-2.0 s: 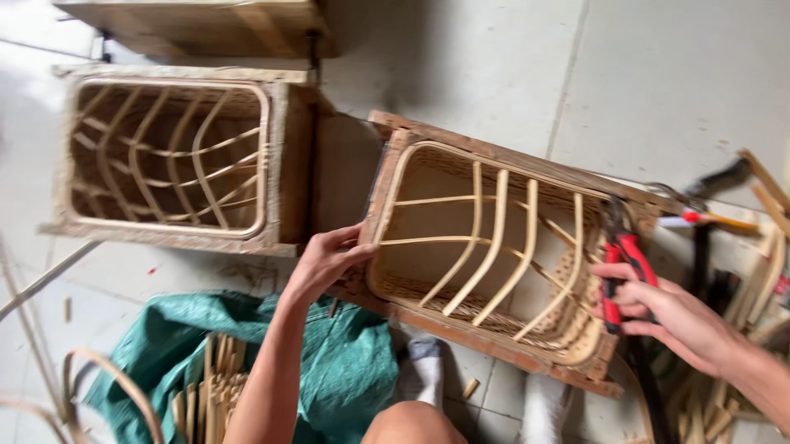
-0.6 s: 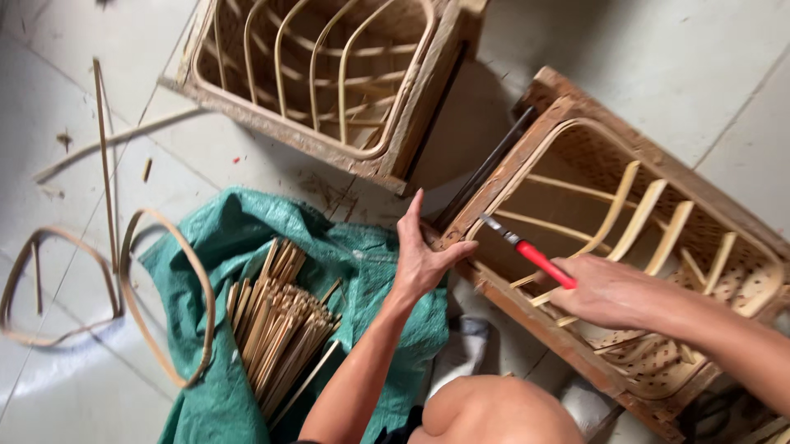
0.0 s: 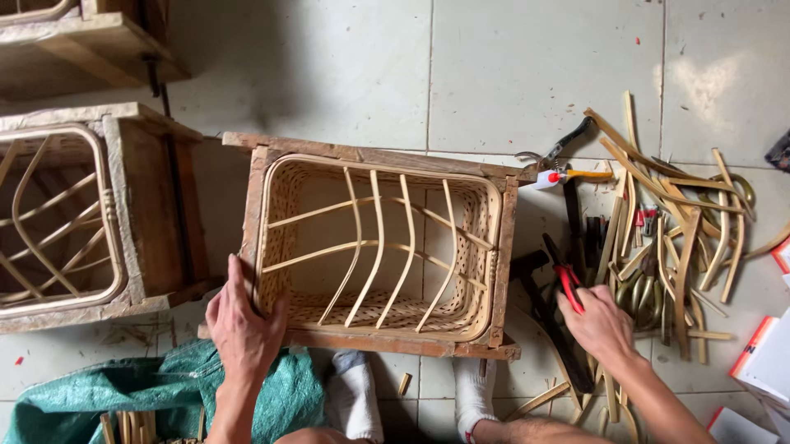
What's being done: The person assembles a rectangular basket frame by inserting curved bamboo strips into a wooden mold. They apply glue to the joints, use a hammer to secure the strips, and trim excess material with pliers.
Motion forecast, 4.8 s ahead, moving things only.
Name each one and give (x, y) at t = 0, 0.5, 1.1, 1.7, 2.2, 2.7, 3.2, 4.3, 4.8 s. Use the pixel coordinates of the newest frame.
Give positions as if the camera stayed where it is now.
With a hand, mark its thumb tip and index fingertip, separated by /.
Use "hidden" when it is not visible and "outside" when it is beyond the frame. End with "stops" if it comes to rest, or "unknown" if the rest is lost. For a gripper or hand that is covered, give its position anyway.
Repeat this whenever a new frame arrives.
wooden mold with woven bamboo basket: (377, 249) (395, 246) (381, 245) (359, 243) (362, 243) (363, 242) (372, 238) (392, 236) (401, 239)
small glue bottle with red nozzle: (546, 180) (561, 175) (243, 203) (107, 213) (143, 212) (192, 210) (309, 197) (422, 185) (503, 185)
left hand: (284, 295)/(227, 256) (278, 278)/(236, 255) (275, 278)/(234, 253) (270, 280)/(227, 254) (270, 281)/(227, 256) (271, 279)/(229, 254) (272, 279)/(233, 252) (280, 278)/(244, 253) (287, 281)/(253, 255)
right hand: (563, 300)/(579, 314) (548, 182)/(556, 179) (408, 206)/(415, 175) (366, 189)/(374, 169) (379, 188)/(388, 167) (413, 193)/(420, 173) (467, 201)/(479, 175) (506, 200)/(516, 176) (553, 210)/(566, 189)

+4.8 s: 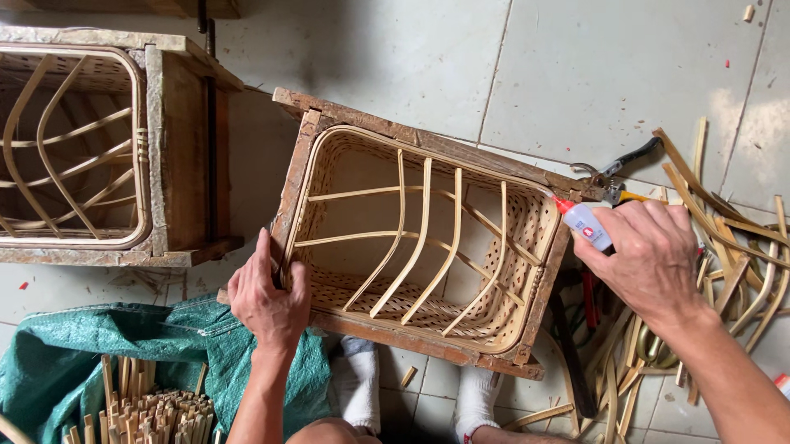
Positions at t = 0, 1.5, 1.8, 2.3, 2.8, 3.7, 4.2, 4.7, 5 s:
wooden mold with woven bamboo basket: (417, 238) (412, 213) (411, 212) (405, 216) (404, 217) (407, 214) (412, 215) (412, 219) (408, 221)
small glue bottle with red nozzle: (585, 224) (307, 170) (299, 171) (332, 140) (320, 150) (349, 105) (368, 97) (391, 68) (506, 110)
left hand: (292, 263)/(261, 231) (298, 257)/(264, 232) (301, 255)/(261, 231) (298, 258)/(259, 233) (297, 258)/(259, 233) (298, 256)/(259, 233) (299, 259)/(261, 234) (295, 260)/(261, 235) (335, 294)/(302, 257)
right hand: (581, 235)/(599, 216) (321, 164)/(298, 148) (314, 165)/(290, 150) (338, 136)/(325, 119) (331, 142)/(312, 130) (351, 92)/(343, 81) (373, 89)/(368, 77) (397, 54)/(399, 50) (492, 129)/(510, 103)

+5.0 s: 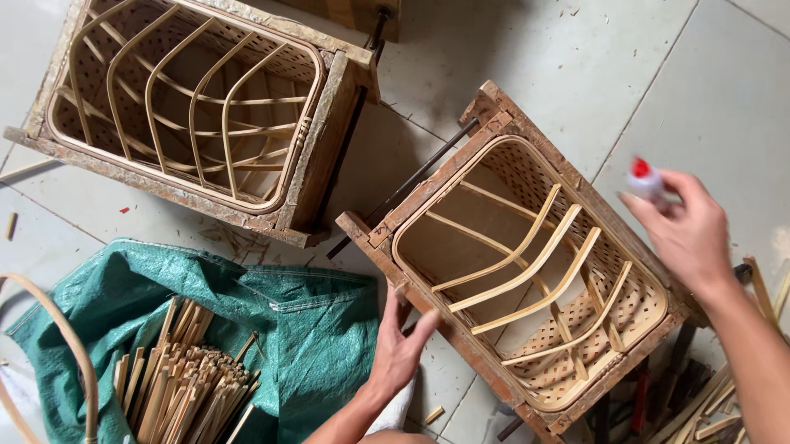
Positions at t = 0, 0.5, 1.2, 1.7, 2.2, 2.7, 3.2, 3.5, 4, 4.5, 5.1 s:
wooden mold with woven bamboo basket: (525, 265) (590, 229) (605, 234) (598, 230) (596, 228) (598, 225) (600, 224) (599, 224) (598, 227) (592, 223) (587, 222)
small glue bottle with red nozzle: (646, 185) (718, 309) (540, 244) (518, 233) (542, 206) (543, 195) (581, 156) (574, 155) (612, 119) (609, 103) (630, 62)
left hand: (438, 315)/(406, 269) (493, 140)/(494, 126) (463, 288)/(447, 252) (462, 288)/(445, 253) (463, 287)/(444, 251) (462, 285)/(444, 250) (462, 284)/(444, 249) stops
right hand: (628, 199)/(648, 179) (699, 316)/(705, 305) (552, 250)/(543, 226) (538, 229)/(521, 211) (551, 199)/(543, 185) (557, 186)/(545, 176) (595, 146)/(584, 137) (590, 144)/(579, 136) (622, 112)/(621, 105) (624, 88)/(617, 85) (645, 44)/(643, 45)

